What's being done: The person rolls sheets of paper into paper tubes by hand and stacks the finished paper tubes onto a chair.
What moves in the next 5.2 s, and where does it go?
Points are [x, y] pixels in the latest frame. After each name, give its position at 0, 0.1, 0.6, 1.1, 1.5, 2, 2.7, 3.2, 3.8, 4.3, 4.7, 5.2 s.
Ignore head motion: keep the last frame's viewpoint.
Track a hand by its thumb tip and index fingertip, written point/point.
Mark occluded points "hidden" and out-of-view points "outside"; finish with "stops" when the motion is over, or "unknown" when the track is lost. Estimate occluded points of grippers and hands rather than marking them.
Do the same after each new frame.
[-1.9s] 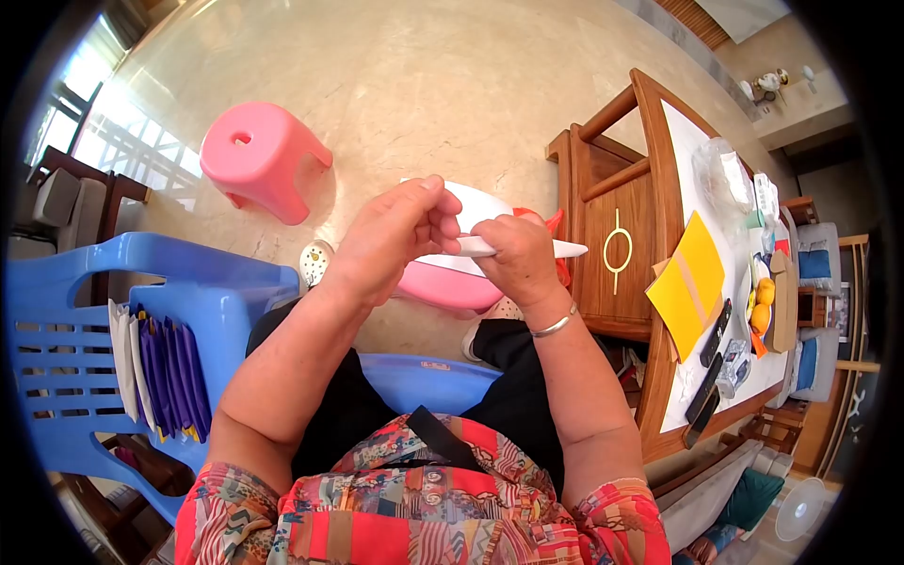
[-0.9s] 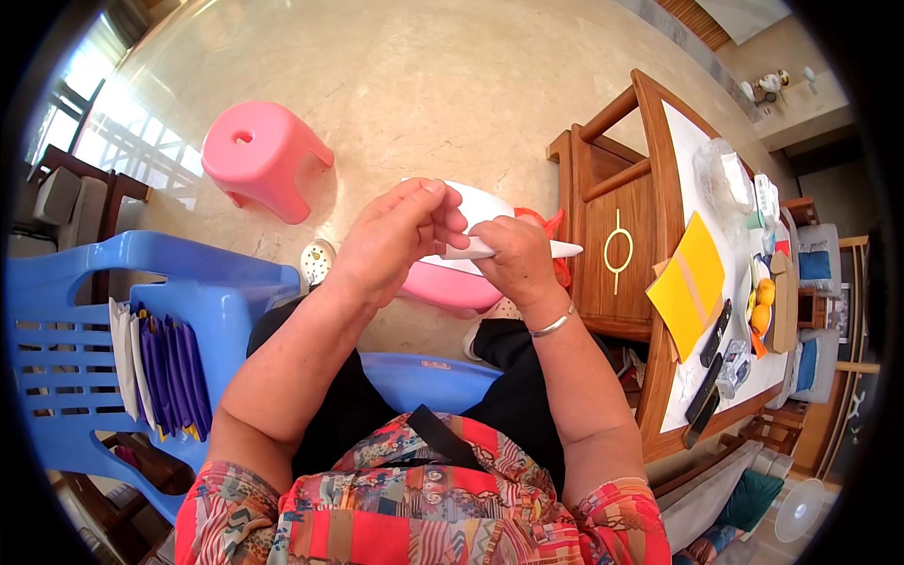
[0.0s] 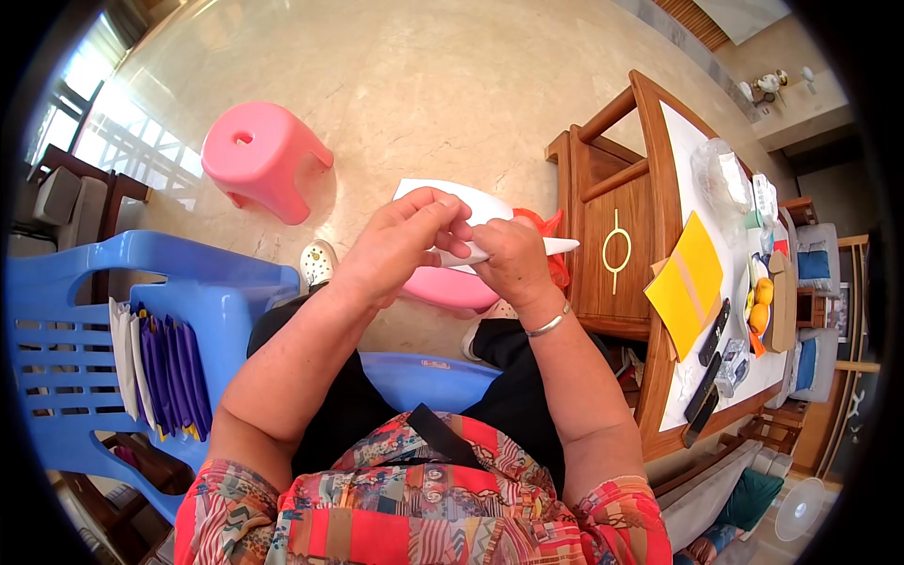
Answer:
white paper tube: [506, 251] [505, 251] [504, 248] [491, 251] [489, 258] [473, 271] [474, 282] [459, 282] [453, 284] [482, 252] [522, 249] [512, 250]
left hand: [449, 198]/[463, 217] [452, 199]/[465, 217] [435, 186]/[461, 199] [432, 206]/[436, 196] [460, 258]/[464, 249] [438, 266]/[430, 263] [451, 265]/[453, 257] [421, 273]/[423, 267] [422, 272]/[428, 265] [451, 211]/[461, 197] [475, 257]/[496, 246] [490, 269]/[519, 247]
right hand: [470, 245]/[476, 246] [470, 244]/[477, 245] [470, 241]/[481, 242] [454, 267]/[466, 265] [453, 281]/[452, 270] [449, 293]/[448, 290] [450, 319]/[448, 305] [446, 305]/[436, 283] [438, 304]/[425, 293] [448, 270]/[446, 269] [472, 259]/[483, 250] [468, 259]/[476, 250]

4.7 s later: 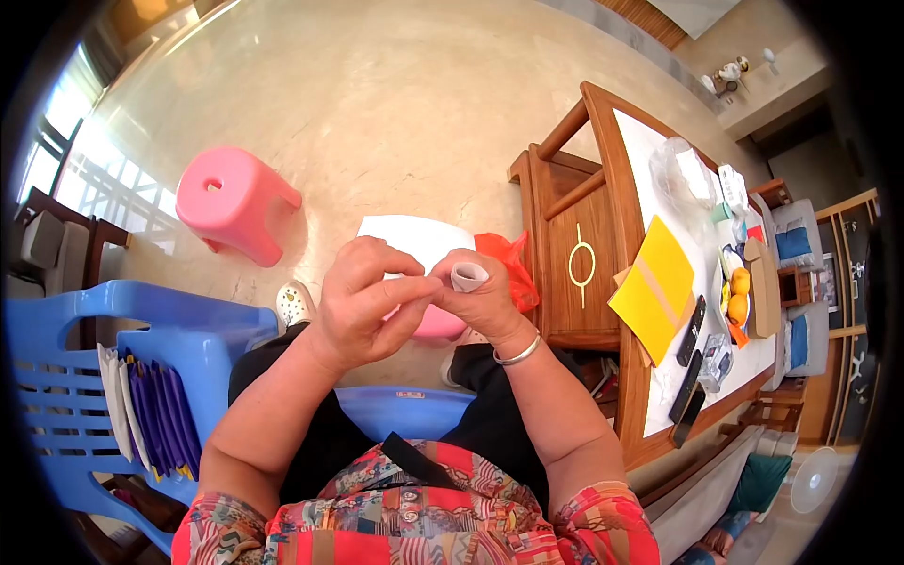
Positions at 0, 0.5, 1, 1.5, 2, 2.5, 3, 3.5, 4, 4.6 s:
white paper tube: [469, 278] [457, 281] [449, 277] [440, 274] [411, 208] [419, 204] stops
left hand: [418, 293]/[433, 281] [435, 302]/[456, 280] [429, 287]/[439, 275] [422, 282]/[424, 271] [328, 190]/[328, 190] [333, 190]/[338, 193] [337, 191]/[346, 193] [331, 188]/[341, 199] [342, 195]/[349, 194] [349, 204]/[339, 197]
right hand: [421, 293]/[432, 283] [418, 294]/[427, 283] [415, 294]/[422, 283] [413, 290]/[418, 272] [538, 212]/[532, 209] [509, 216]/[504, 218] [512, 215]/[509, 216] [510, 217]/[508, 218] [511, 221]/[510, 235] [508, 226]/[510, 235]

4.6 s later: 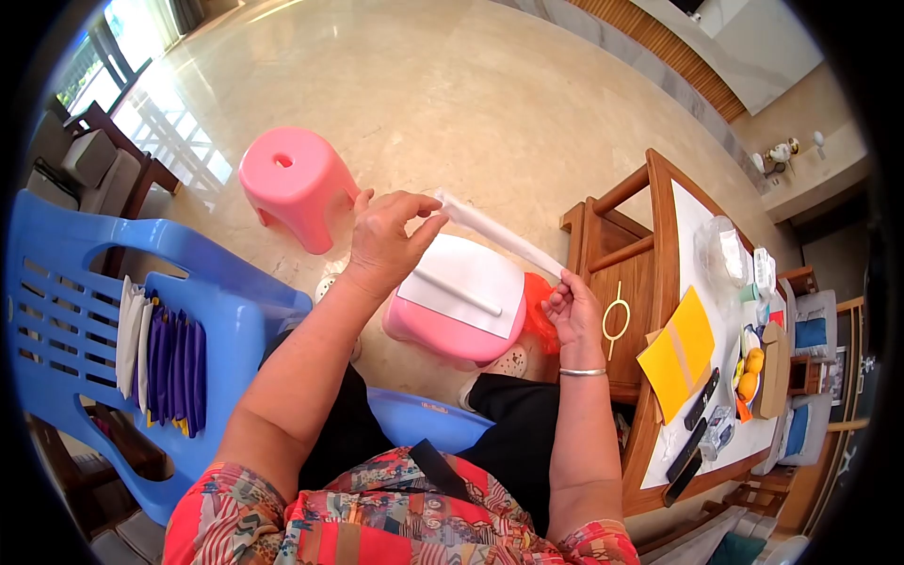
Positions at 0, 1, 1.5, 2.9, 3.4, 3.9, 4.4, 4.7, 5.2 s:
white paper tube: [501, 234] [502, 250] [494, 246] [115, 311] [116, 332] [114, 317] [125, 319] stops
left hand: [440, 218]/[432, 209] [435, 227]/[434, 222] [439, 220]/[434, 216] [128, 308]/[120, 304] [122, 348]/[114, 332] [107, 345]/[100, 327] [295, 264]/[298, 249] [426, 285]/[431, 269] [435, 288]/[443, 282]
right hand: [565, 271]/[565, 280] [562, 275]/[565, 287] [554, 274]/[557, 284] [487, 287]/[486, 292] [487, 305]/[490, 307] [489, 306]/[492, 308] [528, 286]/[533, 288] [513, 299]/[517, 301] [505, 309]/[506, 311]

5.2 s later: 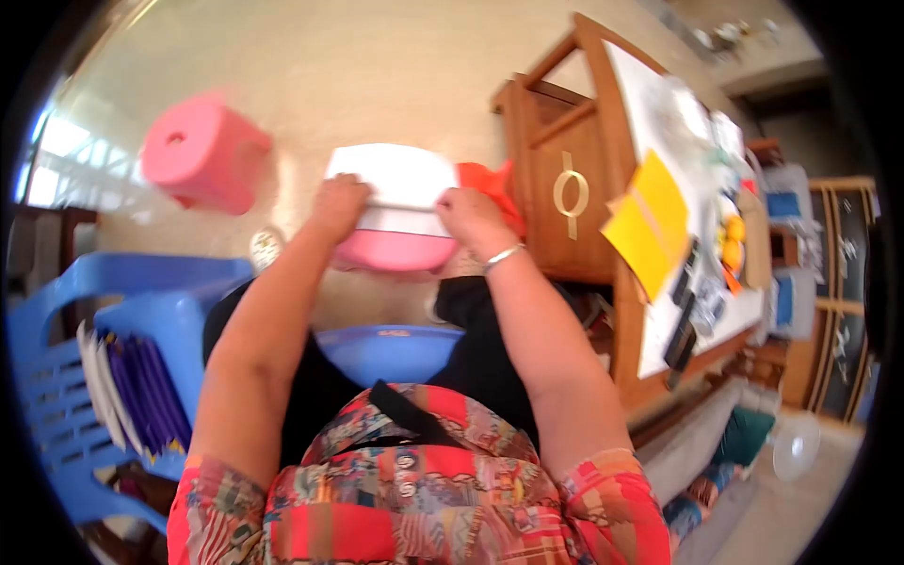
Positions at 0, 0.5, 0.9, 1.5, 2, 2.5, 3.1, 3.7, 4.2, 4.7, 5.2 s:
white rolling rod: [401, 205] [392, 204] [392, 205] [381, 161] [375, 150] [381, 154] [381, 210] [370, 211] [367, 203] [374, 210] [376, 210]
left hand: [359, 205]/[365, 196] [359, 209]/[366, 198] [358, 212]/[367, 198] [352, 181]/[350, 169] [346, 172]/[343, 161] [352, 174]/[349, 162] [356, 212]/[365, 201] [332, 198]/[346, 191] [329, 209]/[332, 192] [326, 208]/[326, 204] [326, 205]/[325, 203]
right hand: [439, 207]/[442, 208] [693, 287]/[693, 292] [660, 327]/[667, 335] [563, 234]/[563, 246] [403, 230]/[399, 210] [407, 223]/[410, 225] [409, 231]/[406, 226] [408, 215]/[408, 212] [412, 208]/[413, 203] [415, 209]/[420, 205] [419, 207]/[423, 205]

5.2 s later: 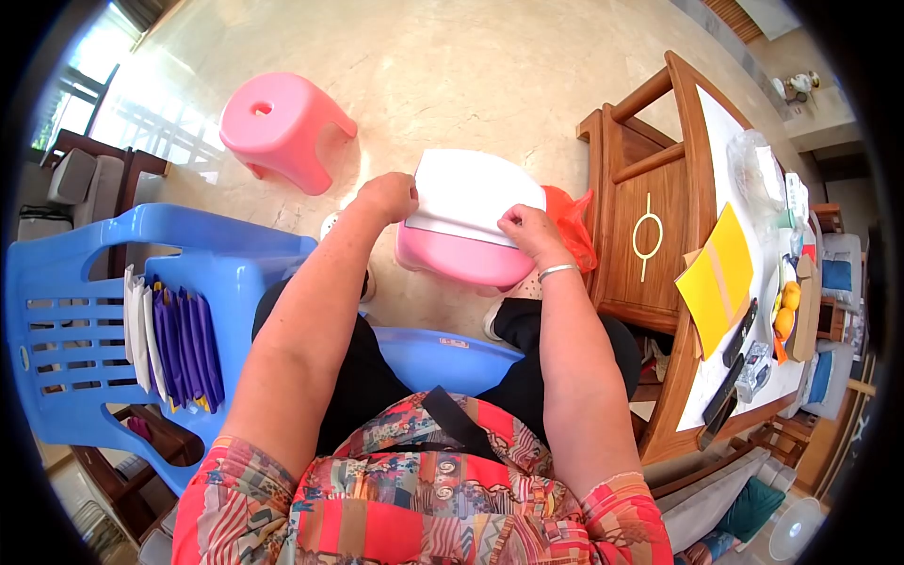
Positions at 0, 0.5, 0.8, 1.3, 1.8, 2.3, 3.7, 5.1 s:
white rolling rod: [458, 219] [477, 226] [476, 223] [473, 228] [470, 231] [469, 235] [471, 217] [497, 181]
white paper sheet: [473, 191] [481, 192] [480, 191] [479, 190] [479, 191] [477, 193] [474, 196] [494, 191]
left hand: [410, 204]/[408, 203] [447, 221]/[453, 214] [445, 214]/[453, 209] [442, 222]/[452, 214] [438, 231]/[446, 219] [437, 236]/[440, 223] [438, 211]/[441, 203] [456, 144]/[448, 136]
right hand: [501, 224]/[505, 223] [500, 221]/[505, 220] [499, 217]/[504, 215] [493, 237]/[498, 225] [490, 242]/[498, 230] [491, 249]/[496, 237] [492, 229]/[497, 221] [517, 201]/[509, 208]

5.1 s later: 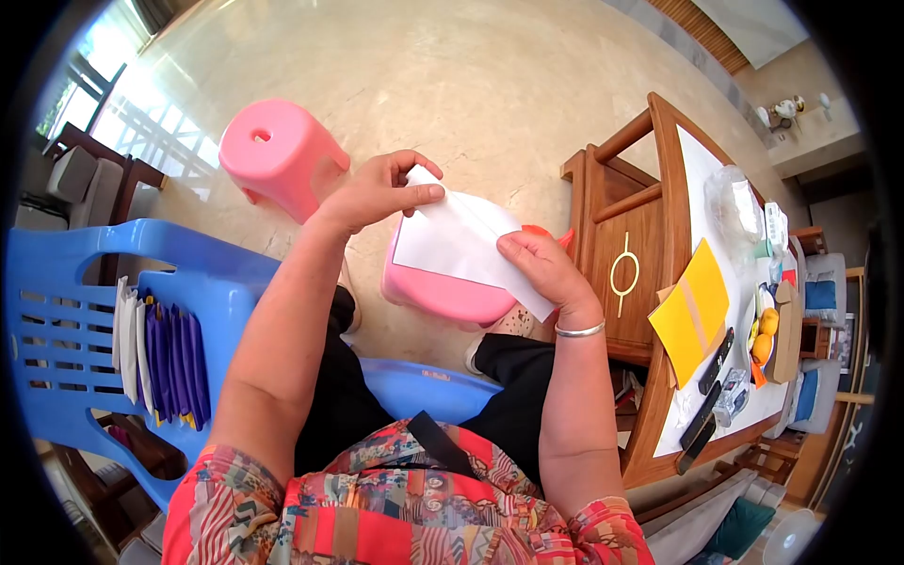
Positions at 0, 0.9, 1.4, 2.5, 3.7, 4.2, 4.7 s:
white rolling rod: [480, 226] [465, 222] [467, 227] [551, 265] [452, 258] stops
white paper sheet: [477, 234] [470, 220] [472, 222] [471, 213] [491, 227] [479, 236] [465, 243]
left hand: [444, 191]/[437, 182] [438, 157]/[460, 186] [451, 172]/[451, 194] [419, 191]/[417, 206] [440, 169]/[442, 179] [458, 202]/[443, 207] [447, 195]/[440, 194]
right hand: [498, 245]/[491, 250] [465, 251]/[475, 251] [466, 249]/[482, 246] [616, 263]/[619, 258] [495, 243]/[503, 231] [487, 254]/[493, 239] [495, 226]/[485, 225]

